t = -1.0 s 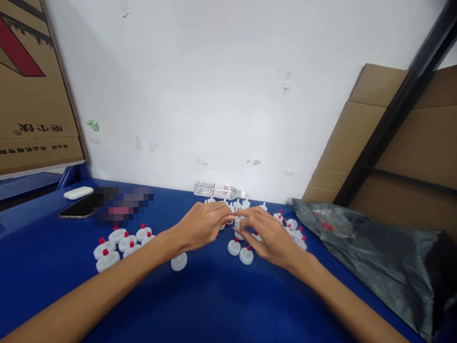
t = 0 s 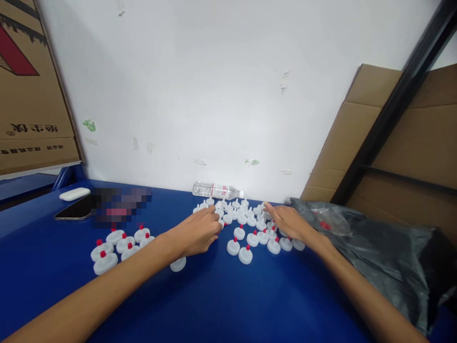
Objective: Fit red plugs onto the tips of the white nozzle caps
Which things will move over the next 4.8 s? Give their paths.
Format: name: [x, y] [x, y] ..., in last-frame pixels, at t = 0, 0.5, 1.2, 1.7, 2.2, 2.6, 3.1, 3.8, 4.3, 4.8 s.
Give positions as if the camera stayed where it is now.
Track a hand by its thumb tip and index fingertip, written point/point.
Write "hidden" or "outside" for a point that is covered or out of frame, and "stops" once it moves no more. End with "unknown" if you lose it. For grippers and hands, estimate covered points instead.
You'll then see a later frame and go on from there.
white nozzle cap: hidden hidden [253, 211] [241, 220] [238, 218] [243, 218] [247, 221] [245, 227] stops
left hand: [217, 236]/[214, 239] [214, 234]/[212, 238] [225, 215]/[224, 215] [231, 220]/[233, 218] [234, 216]/[230, 226] [228, 231]/[228, 223] [223, 229]/[227, 223] [225, 235]/[236, 232] [229, 235]/[228, 233] [224, 216]/[228, 215]
right hand: [267, 205]/[269, 220] [264, 201]/[263, 210] [252, 215]/[248, 210] [243, 231]/[235, 215] [244, 226]/[235, 221] [248, 217]/[241, 214] [250, 218]/[247, 224] [251, 215]/[251, 224] [263, 205]/[258, 211] [263, 205]/[258, 207]

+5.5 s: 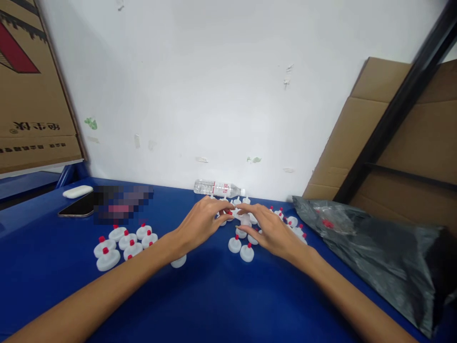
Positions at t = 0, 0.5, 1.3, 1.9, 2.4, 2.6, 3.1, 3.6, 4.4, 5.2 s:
white nozzle cap: hidden hidden hidden hidden [250, 210] [242, 218] [247, 211] [245, 216] [243, 217] [277, 195]
small red plug: hidden hidden hidden hidden hidden hidden hidden hidden [234, 216] [270, 197]
left hand: [234, 217]/[235, 212] [236, 219]/[237, 218] [233, 212]/[233, 217] [224, 220]/[226, 219] [230, 213]/[232, 215] [236, 213]/[236, 212] [219, 225]/[217, 222] [225, 216]/[224, 218] [235, 218]/[237, 218] [226, 215]/[224, 215]
right hand: [242, 228]/[235, 208] [243, 230]/[236, 211] [242, 223]/[235, 220] [261, 207]/[256, 211] [250, 216]/[245, 204] [241, 227]/[235, 211] [248, 218]/[244, 205] [246, 224]/[240, 210] [244, 227]/[238, 211] [273, 198]/[269, 193]

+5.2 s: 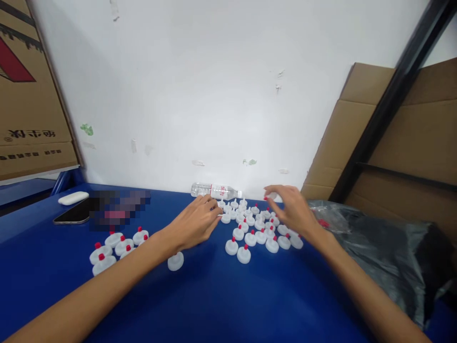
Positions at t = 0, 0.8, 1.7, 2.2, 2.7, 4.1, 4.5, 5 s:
white nozzle cap: [272, 196] [285, 211] hidden hidden hidden hidden hidden hidden
white nozzle cap: hidden hidden [259, 208] [239, 218] [239, 218] hidden hidden hidden
small red plug: [265, 198] [280, 205] hidden hidden hidden hidden hidden hidden
left hand: [222, 218]/[221, 217] [211, 231]/[208, 233] [216, 215]/[221, 218] [219, 215]/[229, 214] [229, 220]/[229, 217] [214, 228]/[211, 230] [216, 222]/[215, 225] [224, 218]/[224, 219]
right hand: [268, 200]/[264, 195] [281, 204]/[284, 212] [258, 211]/[254, 202] [242, 228]/[235, 201] [243, 228]/[237, 210] [258, 209]/[262, 218] [257, 214]/[260, 216] [256, 210]/[257, 209]

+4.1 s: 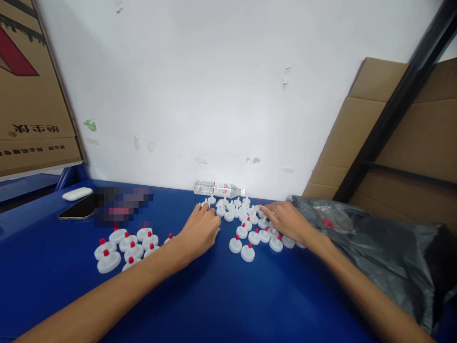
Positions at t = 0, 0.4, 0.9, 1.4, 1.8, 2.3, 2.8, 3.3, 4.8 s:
white nozzle cap: hidden hidden [269, 209] [253, 225] [256, 225] [256, 228] hidden hidden [249, 214]
small red plug: hidden hidden hidden [241, 229] hidden hidden hidden hidden [240, 212]
left hand: [217, 226]/[214, 228] [219, 220]/[218, 223] [228, 216]/[228, 217] [241, 228]/[244, 228] [241, 228]/[248, 226] [243, 228]/[248, 228] [240, 227]/[239, 240] [245, 233]/[242, 244] [231, 209]/[224, 220]
right hand: [262, 207]/[265, 217] [261, 212]/[263, 214] [261, 209]/[261, 207] [244, 234]/[247, 223] [245, 228]/[250, 221] [244, 229]/[251, 230] [244, 229]/[249, 238] [255, 225]/[252, 231] [243, 219]/[241, 207]

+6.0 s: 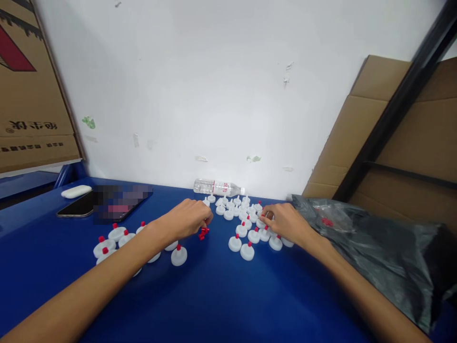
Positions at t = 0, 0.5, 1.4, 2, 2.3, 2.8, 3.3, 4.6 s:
white nozzle cap: hidden [254, 216] [242, 218] [243, 217] [244, 215] [243, 219] [249, 215] hidden
left hand: [198, 220]/[202, 228] [204, 219]/[204, 225] [221, 213]/[232, 211] [219, 215]/[234, 214] [232, 217]/[235, 212] [234, 216]/[233, 224] [224, 218]/[222, 218] [213, 225]/[212, 230]
right hand: [261, 217]/[264, 223] [255, 213]/[258, 226] [244, 229]/[236, 207] [246, 226]/[240, 203] [246, 225]/[239, 202] [248, 226]/[240, 206] [254, 216]/[243, 211] [257, 214]/[253, 220]

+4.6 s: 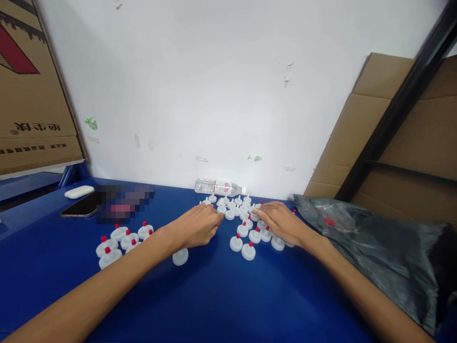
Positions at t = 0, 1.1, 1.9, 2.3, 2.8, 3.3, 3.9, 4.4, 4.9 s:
small red plug: hidden hidden hidden hidden hidden [234, 214] [240, 208] [256, 202] hidden
left hand: [214, 224]/[213, 230] [221, 224]/[219, 228] [224, 216]/[226, 215] [225, 212]/[235, 212] [231, 216]/[241, 215] [234, 215]/[235, 217] [228, 214]/[226, 217] [212, 230]/[205, 230] [216, 223]/[213, 225]
right hand: [258, 214]/[254, 220] [258, 209]/[250, 207] [251, 218]/[245, 201] [250, 220]/[243, 204] [249, 222]/[239, 208] [247, 223]/[241, 211] [247, 221]/[238, 216] [260, 209]/[251, 203] [259, 209]/[252, 201]

